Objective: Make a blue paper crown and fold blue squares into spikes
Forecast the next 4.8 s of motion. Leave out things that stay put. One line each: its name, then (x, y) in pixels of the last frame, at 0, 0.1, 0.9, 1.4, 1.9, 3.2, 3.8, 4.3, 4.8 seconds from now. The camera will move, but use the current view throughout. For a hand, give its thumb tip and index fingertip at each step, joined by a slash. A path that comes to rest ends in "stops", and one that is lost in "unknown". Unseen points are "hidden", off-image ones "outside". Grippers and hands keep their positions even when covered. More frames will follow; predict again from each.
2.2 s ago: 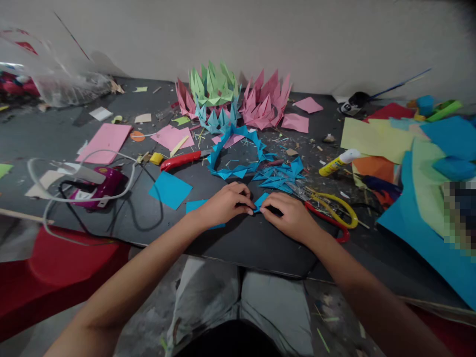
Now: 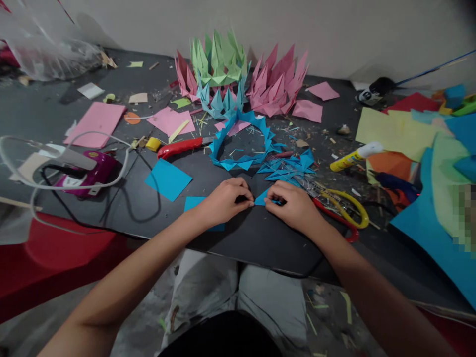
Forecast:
small folded blue paper piece: (263, 199) (262, 199) (269, 197) (269, 197) (269, 196) (277, 195) (277, 201) stops
left hand: (251, 203)/(253, 203) (248, 205)/(253, 206) (264, 236)/(264, 205) (262, 236)/(263, 205) (270, 238)/(268, 204) (271, 208)/(271, 206) (267, 203)/(269, 206) (271, 214)/(269, 208) (273, 218)/(270, 210)
right hand: (268, 201)/(271, 205) (267, 200)/(270, 205) (269, 205)/(276, 204) (271, 200)/(280, 208) (273, 200)/(277, 207) (276, 211)/(280, 209) (275, 209)/(276, 205) (276, 210)/(277, 211) (278, 209)/(279, 211)

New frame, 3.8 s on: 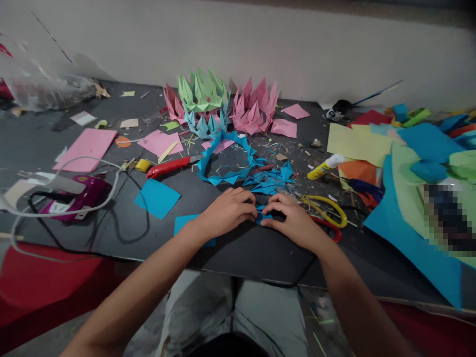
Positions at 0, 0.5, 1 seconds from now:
left hand: (254, 215)/(256, 218) (258, 226)/(256, 220) (260, 229)/(257, 221)

